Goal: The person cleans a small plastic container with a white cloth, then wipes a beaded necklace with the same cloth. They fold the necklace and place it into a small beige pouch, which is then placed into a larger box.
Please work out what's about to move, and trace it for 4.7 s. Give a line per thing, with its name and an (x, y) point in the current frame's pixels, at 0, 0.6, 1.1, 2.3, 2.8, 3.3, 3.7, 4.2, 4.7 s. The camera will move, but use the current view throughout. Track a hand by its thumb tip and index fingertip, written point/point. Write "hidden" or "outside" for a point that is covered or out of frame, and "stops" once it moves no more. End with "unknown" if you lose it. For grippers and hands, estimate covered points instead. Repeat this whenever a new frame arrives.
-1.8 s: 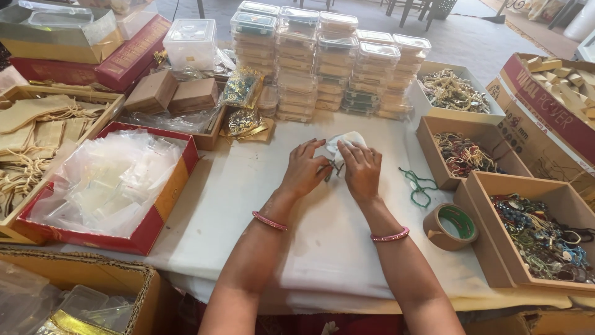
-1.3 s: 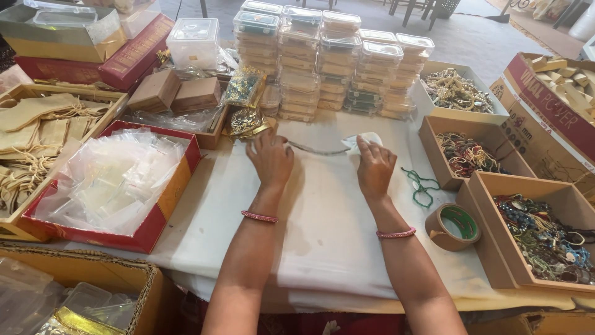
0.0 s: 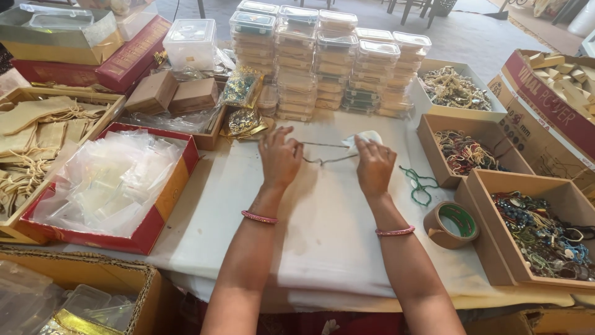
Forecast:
white cloth: (363, 141) (311, 160) (376, 160) (331, 155) (373, 156) (331, 152) (361, 147) (346, 151) (316, 149)
dark beaded necklace: (324, 154) (347, 164) (321, 165) (313, 160) (322, 168) (304, 161) (323, 162) (316, 162) (344, 161)
left hand: (302, 147)/(298, 147) (292, 164)/(284, 158) (285, 162)/(277, 157) (311, 165)/(311, 162) (289, 163)/(285, 159) (281, 159)/(280, 156) (295, 164)/(286, 161) (295, 166)/(290, 158) (314, 160)/(313, 159)
right hand: (364, 149)/(357, 136) (326, 173)/(307, 158) (369, 168)/(364, 163) (331, 168)/(314, 161) (360, 164)/(361, 164) (319, 171)/(321, 160) (359, 156)/(355, 147) (340, 166)/(339, 156) (320, 167)/(320, 143)

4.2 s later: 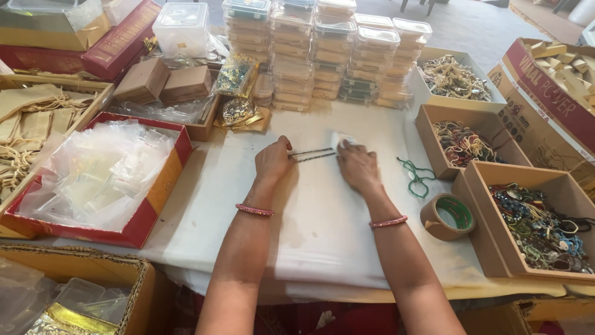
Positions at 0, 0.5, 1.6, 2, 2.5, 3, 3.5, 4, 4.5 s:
white cloth: (345, 142) (314, 140) (329, 145) (331, 140) (328, 144) (334, 173) (342, 136) (368, 152) (331, 149)
dark beaded necklace: (314, 154) (343, 152) (328, 156) (324, 153) (313, 156) (318, 149) (315, 157) (315, 153) (296, 152)
left hand: (293, 157)/(288, 149) (313, 151)/(311, 150) (328, 159)/(323, 145) (313, 146)/(309, 144) (315, 144)/(312, 140) (302, 129)/(299, 133) (286, 152)/(279, 150) (280, 151)/(280, 149) (279, 151)/(280, 149)
right hand: (339, 157)/(338, 147) (319, 159)/(319, 133) (335, 153)/(328, 138) (341, 150)/(333, 137) (336, 143)/(341, 123) (333, 156)/(325, 151) (341, 159)/(332, 141) (361, 161)/(354, 147) (307, 170)/(306, 151)

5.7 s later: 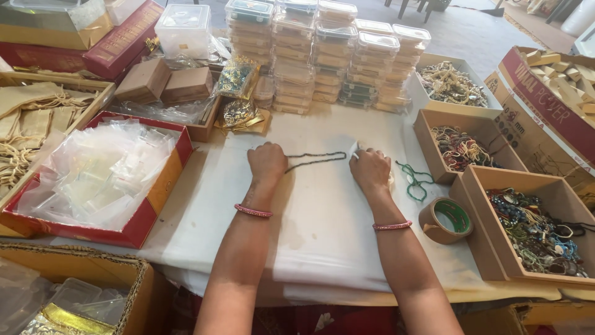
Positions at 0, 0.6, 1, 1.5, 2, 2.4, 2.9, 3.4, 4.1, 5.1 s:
white cloth: (370, 158) (356, 158) (321, 156) (378, 152) (342, 147) (324, 134) (368, 145) (328, 144) (325, 157) (386, 153)
left hand: (282, 155)/(278, 156) (292, 157)/(287, 158) (304, 161)/(301, 154) (296, 160)/(292, 157) (294, 162)/(288, 158) (297, 162)/(294, 161) (297, 159)/(288, 154) (297, 156)/(288, 153) (312, 149)/(316, 146) (307, 136)/(308, 148)
right hand: (351, 158)/(355, 156) (349, 164)/(340, 161) (323, 168)/(317, 161) (361, 156)/(359, 152) (332, 162)/(334, 149) (329, 153)/(330, 140) (356, 157)/(359, 148) (322, 164)/(321, 152) (321, 162)/(322, 142) (324, 154)/(321, 157)

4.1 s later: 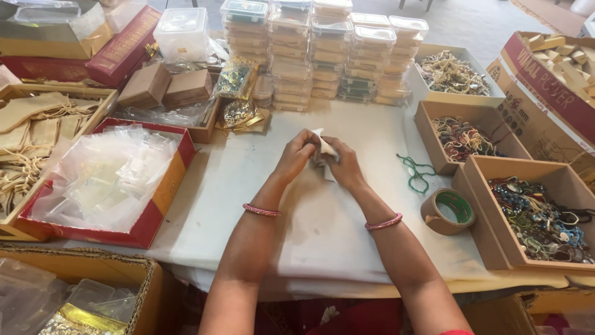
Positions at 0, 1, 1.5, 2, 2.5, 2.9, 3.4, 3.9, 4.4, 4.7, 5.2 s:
white cloth: (324, 152) (386, 146) stops
dark beaded necklace: (316, 156) (315, 163) (315, 162) (313, 166) (313, 164) (310, 152) (315, 154) (313, 153) (328, 155) (308, 150) (317, 156)
left hand: (311, 144)/(316, 141) (306, 131)/(307, 143) (316, 135)/(318, 142) (302, 126)/(310, 129) (315, 138)/(313, 152) (309, 132)/(316, 125) (312, 137)/(319, 142) (311, 149)/(311, 140) (322, 158)/(318, 158) (312, 137)/(311, 135) (312, 145)/(310, 144)
right hand: (321, 157)/(322, 137) (323, 149)/(321, 152) (321, 150)/(322, 146) (326, 145)/(329, 148) (319, 149)/(321, 148) (316, 155)/(313, 155) (323, 151)/(322, 147) (318, 158)/(316, 150) (334, 145)/(337, 141) (325, 153)/(327, 141) (325, 146)/(325, 144)

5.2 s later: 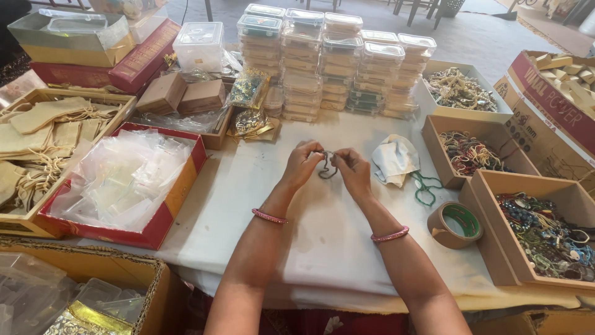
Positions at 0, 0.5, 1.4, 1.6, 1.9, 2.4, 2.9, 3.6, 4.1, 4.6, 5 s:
dark beaded necklace: (327, 167) (329, 178) (328, 181) (327, 175) (324, 180) (321, 164) (322, 171) (322, 170) (328, 169) (325, 167) (323, 168)
left hand: (322, 155)/(320, 155) (327, 151)/(333, 152) (326, 151)/(326, 163) (319, 140)/(327, 148) (326, 148)/(330, 151) (321, 144)/(330, 143) (320, 141)/(324, 162) (328, 156)/(328, 162) (330, 156)/(333, 169) (325, 149)/(331, 163) (319, 146)/(327, 149)
right hand: (335, 157)/(334, 155) (339, 154)/(339, 150) (335, 158)/(338, 157) (337, 155)/(341, 157) (328, 161)/(331, 157) (324, 166)/(328, 163) (330, 162)/(335, 161) (329, 167)/(329, 160) (340, 156)/(343, 155) (336, 156)/(336, 153) (330, 162)/(338, 158)

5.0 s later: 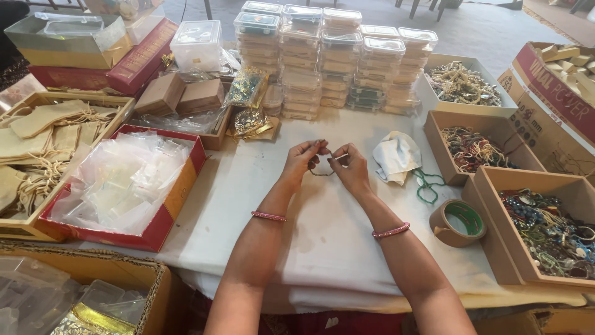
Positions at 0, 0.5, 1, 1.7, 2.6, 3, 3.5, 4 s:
left hand: (319, 144)/(327, 146) (316, 158)/(320, 140) (325, 159)/(323, 159) (323, 143)/(324, 147) (317, 156)/(323, 162) (322, 157)/(321, 156) (295, 128)/(294, 124) (182, 138)/(167, 134)
right hand: (330, 160)/(337, 156) (322, 169)/(326, 163) (333, 159)/(336, 155) (329, 164)/(331, 157) (322, 166)/(321, 150) (327, 163)/(326, 156) (327, 168)/(326, 163) (323, 173)/(321, 167)

